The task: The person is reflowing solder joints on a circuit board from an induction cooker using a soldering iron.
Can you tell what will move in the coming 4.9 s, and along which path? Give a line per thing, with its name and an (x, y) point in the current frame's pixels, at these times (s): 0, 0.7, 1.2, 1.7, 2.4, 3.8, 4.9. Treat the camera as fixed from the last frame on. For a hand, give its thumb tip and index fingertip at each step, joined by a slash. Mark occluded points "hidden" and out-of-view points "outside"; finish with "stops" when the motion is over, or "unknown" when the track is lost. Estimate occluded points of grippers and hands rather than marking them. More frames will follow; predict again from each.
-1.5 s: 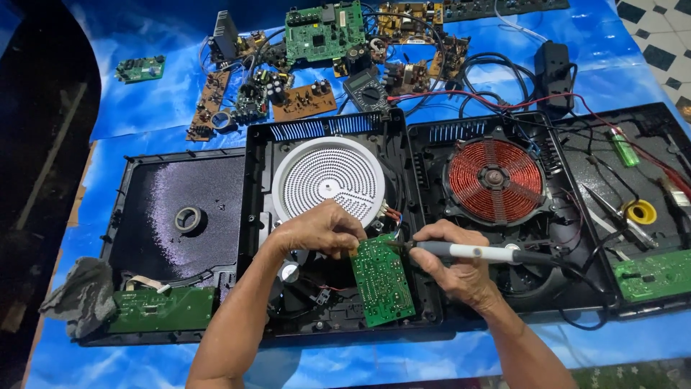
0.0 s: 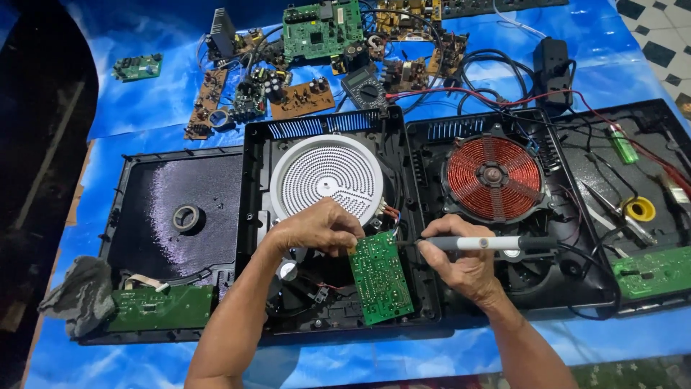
white and grey soldering iron: (475, 243) (463, 255) (458, 257) (456, 258) (457, 259) (456, 260) (463, 256)
right hand: (416, 240)/(424, 237) (404, 248)/(410, 241) (401, 251)/(405, 242) (400, 253)/(404, 246) (399, 256)/(405, 248) (398, 258)/(404, 250) (405, 252)/(411, 246)

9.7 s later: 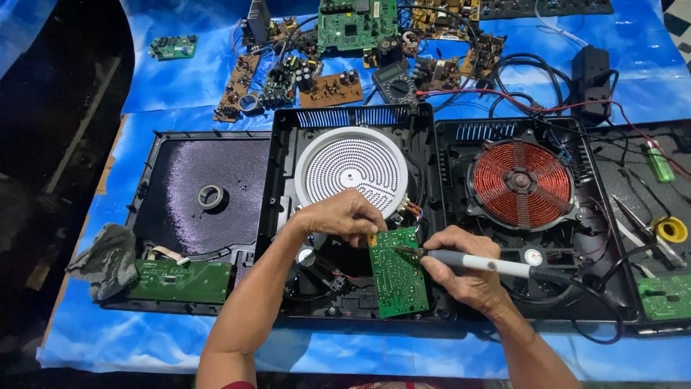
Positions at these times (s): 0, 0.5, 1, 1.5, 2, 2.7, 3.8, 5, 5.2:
white and grey soldering iron: (479, 263) (480, 262) (499, 256) (653, 294) outside outside outside outside outside
left hand: (375, 230)/(379, 236) (375, 230)/(379, 236) (376, 217)/(385, 220) (399, 268)/(403, 268) (441, 313)/(447, 304) (446, 322)/(453, 313) (438, 318)/(442, 309) (435, 30)/(423, 24) (442, 70)/(434, 49)
right hand: (420, 254)/(426, 247) (421, 255)/(426, 249) (435, 251)/(439, 238) (576, 259)/(582, 241) outside outside outside outside outside

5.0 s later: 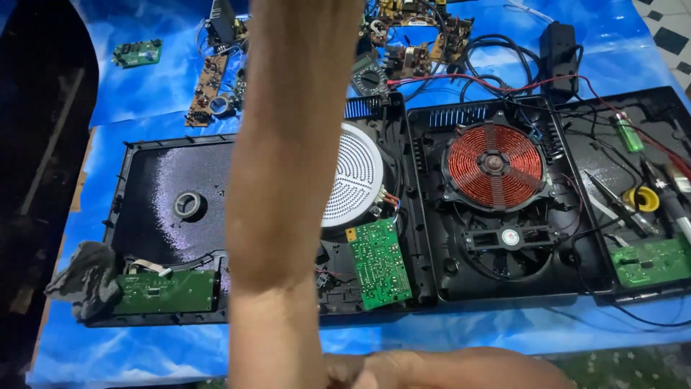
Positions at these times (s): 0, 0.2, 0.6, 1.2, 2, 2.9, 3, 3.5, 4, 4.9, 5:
left hand: (374, 23)/(360, 19) (384, 66)/(371, 45) (355, 259)/(352, 237) (352, 254)/(344, 230) (353, 252)/(348, 225) (354, 251)/(349, 223) (357, 254)/(352, 226) (373, 274)/(358, 284) (375, 271)/(361, 283) (366, 266)/(360, 284) (365, 266)/(361, 284)
right hand: outside outside (407, 262)/(401, 237) (391, 280)/(383, 241) (399, 272)/(392, 241) (390, 237)/(377, 219) (389, 237)/(380, 219) (391, 226)/(385, 219) (393, 220)/(386, 218) (384, 220)/(386, 223) (385, 219)/(386, 222)

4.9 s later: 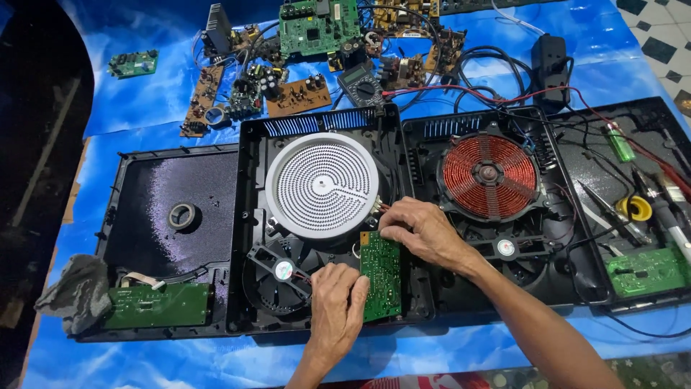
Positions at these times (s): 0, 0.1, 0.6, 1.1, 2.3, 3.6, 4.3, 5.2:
left hand: (363, 277)/(358, 295) (363, 277)/(358, 295) (363, 278)/(356, 297) (362, 279)/(357, 298) (358, 278)/(356, 298) (353, 285)/(358, 271) (378, 319)/(358, 271) (390, 321)/(363, 271)
right hand: (381, 231)/(383, 233) (382, 229)/(383, 233) (381, 223)/(374, 226) (378, 221)/(372, 226) (378, 230)/(381, 231) (388, 232)/(382, 231) (401, 268)/(384, 228) (393, 252)/(373, 231)

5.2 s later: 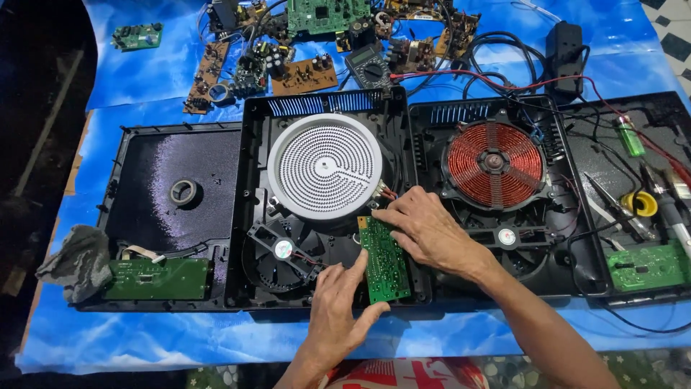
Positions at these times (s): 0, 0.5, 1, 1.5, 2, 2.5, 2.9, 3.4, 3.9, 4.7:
green circuit board with an orange corner: (384, 259) (381, 259) (379, 261) (376, 258) (377, 262) (374, 262) (373, 262) (367, 264) (374, 280) (374, 280)
left hand: (388, 302)/(364, 252) (376, 299)/(356, 250) (376, 298)/(357, 250) (363, 290)/(353, 247) (366, 288)/(357, 252) (359, 282)/(358, 255) (353, 271)/(351, 247) (354, 271)/(350, 250) (458, 372)/(479, 339) outside
right hand: (394, 234)/(375, 212) (379, 260)/(373, 217) (377, 232)/(373, 218) (369, 219)/(378, 219) (361, 223)/(376, 221) (375, 230)/(366, 217) (381, 226)/(365, 216) (381, 231)/(365, 221) (357, 229)/(353, 223) (319, 218)/(315, 220)

